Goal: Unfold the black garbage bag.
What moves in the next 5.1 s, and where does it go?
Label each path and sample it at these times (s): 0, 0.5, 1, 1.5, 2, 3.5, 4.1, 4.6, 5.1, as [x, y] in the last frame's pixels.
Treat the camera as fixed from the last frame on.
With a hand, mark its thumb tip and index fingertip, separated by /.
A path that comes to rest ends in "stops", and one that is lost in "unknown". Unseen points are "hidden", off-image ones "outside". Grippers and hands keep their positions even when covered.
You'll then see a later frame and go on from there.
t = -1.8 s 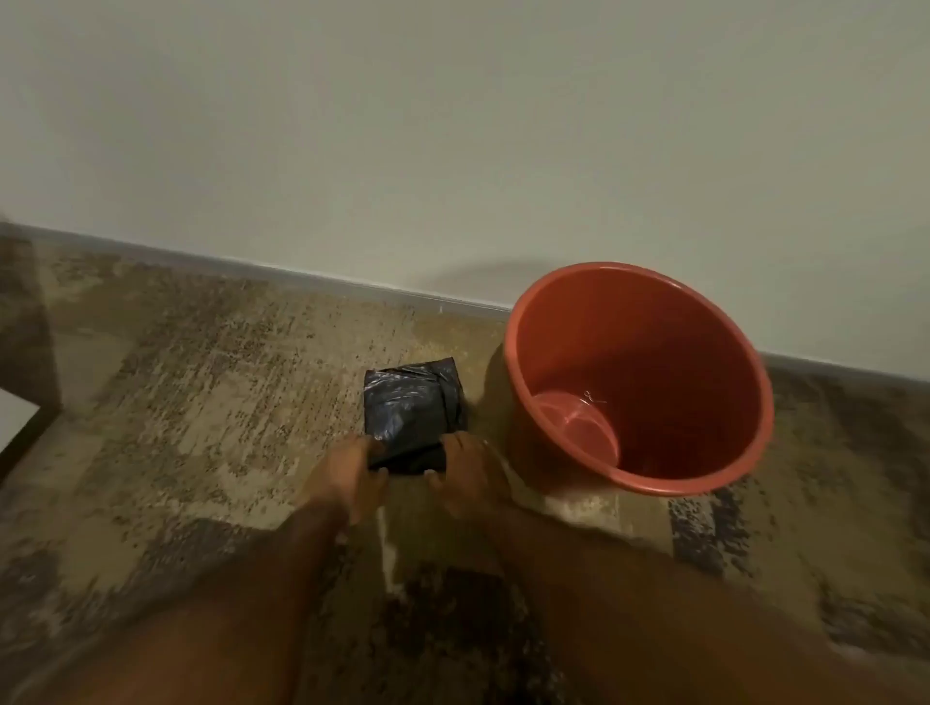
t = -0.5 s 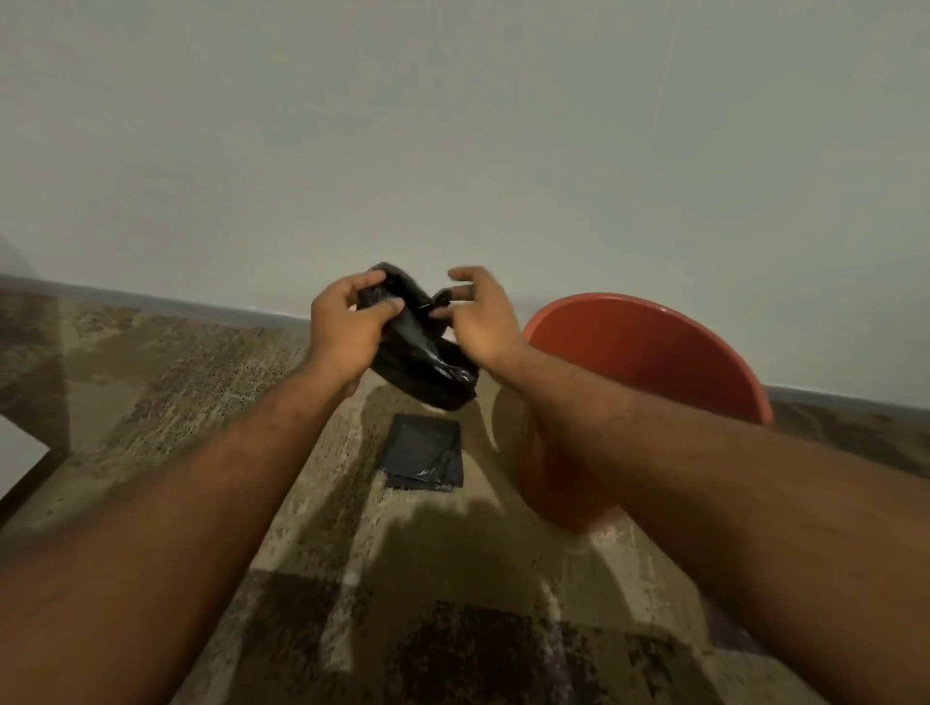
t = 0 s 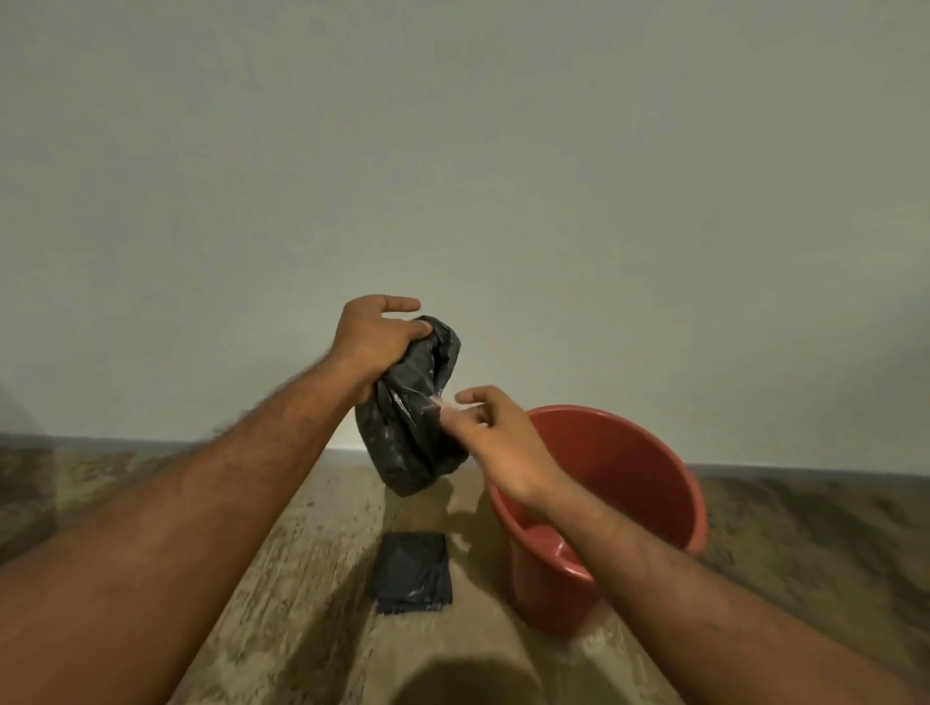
black garbage bag: [410, 407] [405, 401] [376, 336] [379, 473] [400, 521] [371, 511] [379, 361] [391, 494] [547, 245]
left hand: [427, 322]/[421, 300] [368, 381]/[354, 378] [256, 297]/[286, 278] [284, 484]/[286, 501] [400, 489]/[389, 500] [384, 401]/[390, 420] [259, 289]/[264, 306] [243, 399]/[264, 424] [332, 120]/[359, 175]
right hand: [433, 404]/[450, 401] [541, 368]/[526, 379] [563, 350]/[546, 365] [525, 399]/[517, 411] [468, 370]/[463, 392] [422, 429]/[439, 432] [486, 345]/[476, 339] [536, 382]/[521, 390] [815, 134]/[813, 185]

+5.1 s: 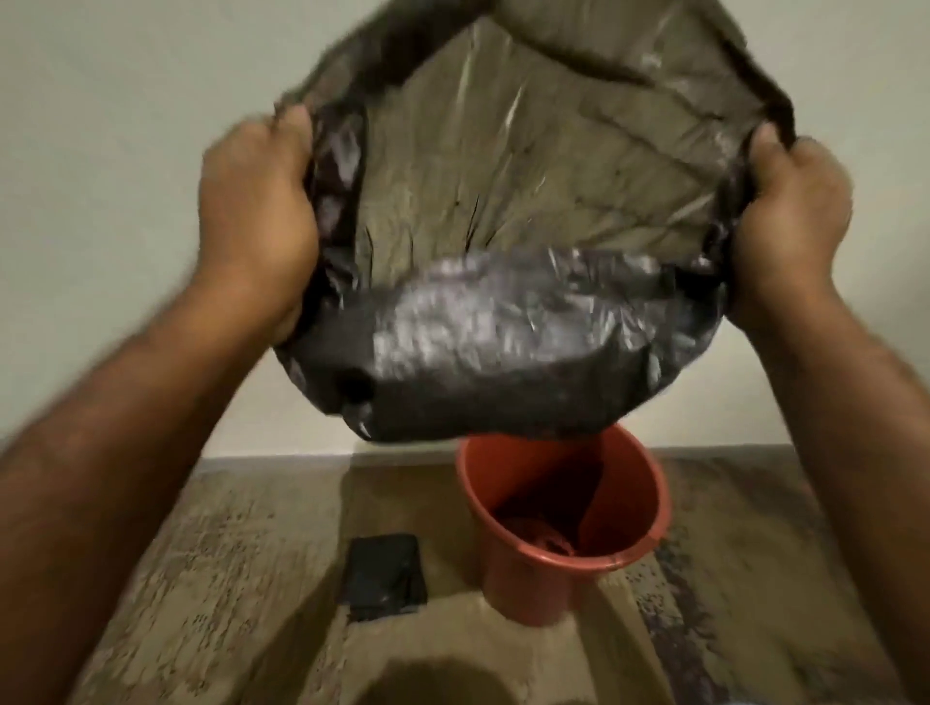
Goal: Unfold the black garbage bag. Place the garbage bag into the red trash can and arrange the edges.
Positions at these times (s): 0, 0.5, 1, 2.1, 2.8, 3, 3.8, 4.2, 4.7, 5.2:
black garbage bag: [523, 233] [595, 434] [592, 485] [559, 466] [548, 467] [546, 471] [561, 472] [566, 473] [564, 488] [559, 492]
left hand: [295, 97]/[327, 157] [422, 322]/[449, 343] [450, 380]/[464, 403] [449, 392]/[454, 408] [457, 390]/[464, 400] [452, 403]/[461, 408] [493, 411]/[493, 409] [490, 484]/[483, 483] [471, 545]/[467, 534] [495, 569]/[493, 557]
right hand: [769, 127]/[770, 174] [812, 343]/[799, 373] [759, 392]/[752, 420] [674, 400]/[666, 416] [638, 408]/[640, 416] [630, 427]/[626, 433] [608, 410]/[610, 413] [638, 505]/[647, 508] [658, 583]/[649, 576] [630, 597]/[619, 580]

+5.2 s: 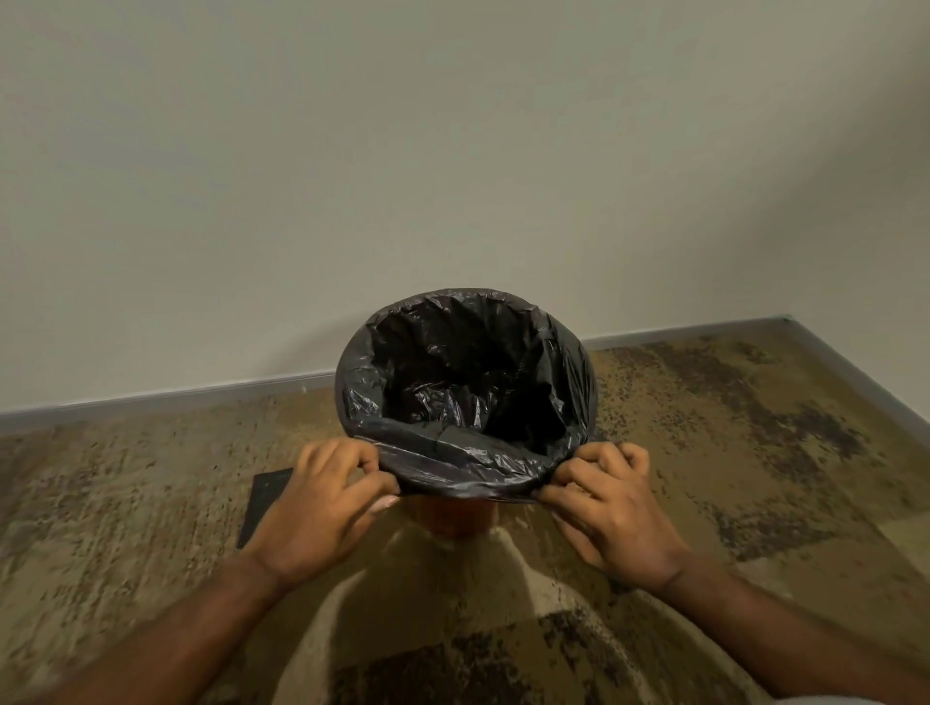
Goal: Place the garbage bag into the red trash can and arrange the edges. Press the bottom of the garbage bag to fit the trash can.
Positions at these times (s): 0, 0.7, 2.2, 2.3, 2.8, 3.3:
left hand: [389, 496]/[389, 483] [389, 483]/[400, 461] [376, 369]/[359, 351] [374, 364]/[353, 348] [360, 364]/[404, 369] [396, 343]/[359, 309]
right hand: [550, 503]/[538, 486] [567, 488]/[542, 492] [596, 396]/[599, 393] [595, 395]/[595, 395] [565, 362]/[543, 370] [452, 362]/[455, 350]

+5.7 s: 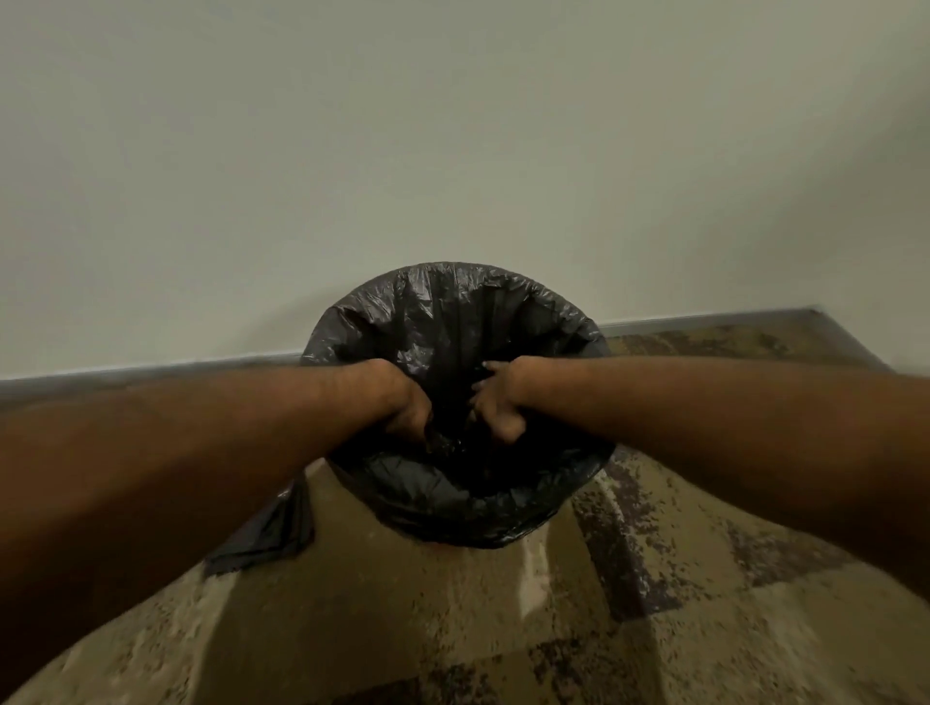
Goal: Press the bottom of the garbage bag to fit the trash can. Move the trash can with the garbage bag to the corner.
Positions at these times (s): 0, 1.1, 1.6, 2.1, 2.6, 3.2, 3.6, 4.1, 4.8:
black garbage bag: [458, 404] [462, 400] [467, 407] [464, 411] [456, 409] [457, 410] [458, 413] [458, 412] [479, 350]
red plastic trash can: [458, 414] [458, 414] [458, 414] [458, 414] [458, 414] [458, 414] [458, 414] [458, 414] [475, 369]
left hand: [417, 449]/[401, 431] [391, 298]/[382, 268] [391, 309]/[374, 326] [344, 363]/[356, 355] [360, 387]/[338, 351] [343, 406]/[306, 397] [379, 443]/[338, 417] [332, 367]/[276, 350] [375, 418]/[334, 331]
right hand: [498, 475]/[484, 447] [495, 284]/[496, 257] [503, 315]/[520, 301] [576, 352]/[576, 341] [586, 385]/[592, 356] [574, 427]/[592, 406] [525, 446]/[547, 428] [593, 399]/[645, 385] [599, 412]/[629, 339]

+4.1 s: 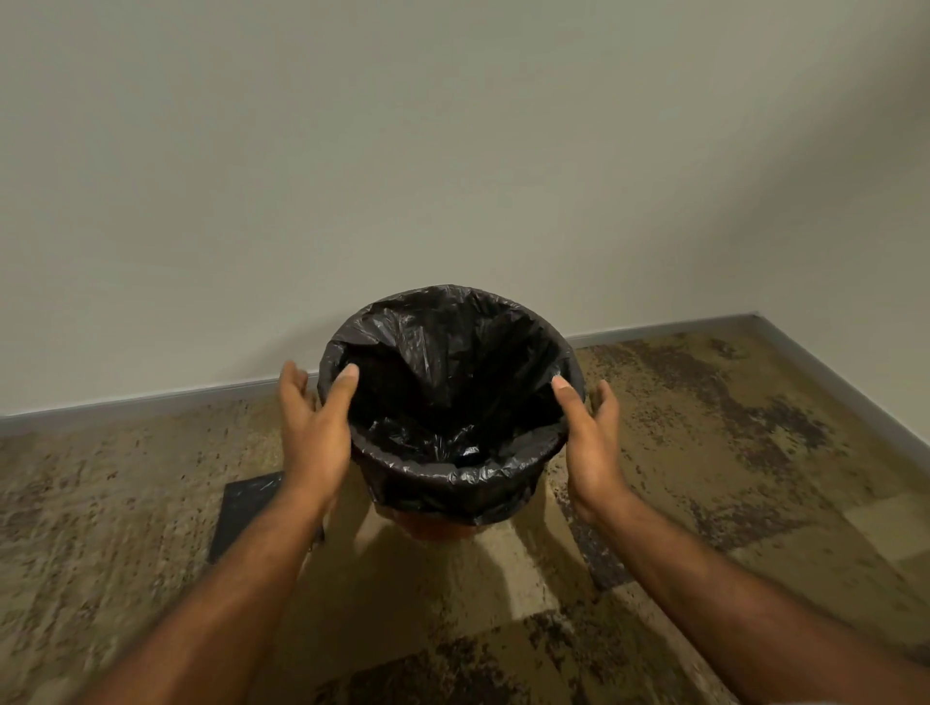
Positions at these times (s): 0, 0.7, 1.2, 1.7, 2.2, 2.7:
black garbage bag: [450, 400] [464, 349] [583, 259] [785, 307] [813, 307] [819, 309]
red plastic trash can: [449, 414] [462, 366] [569, 295] [761, 336] [795, 326] [804, 325]
left hand: [348, 367]/[298, 360] [385, 405]/[347, 341] [502, 315]/[428, 255] [720, 331]/[658, 313] [777, 327]/[726, 315] [792, 329]/[743, 318]
right hand: [555, 381]/[598, 372] [561, 391]/[582, 335] [719, 320]/[729, 261] [929, 357]/[919, 309] [907, 341]/[889, 314] [905, 341]/[895, 319]

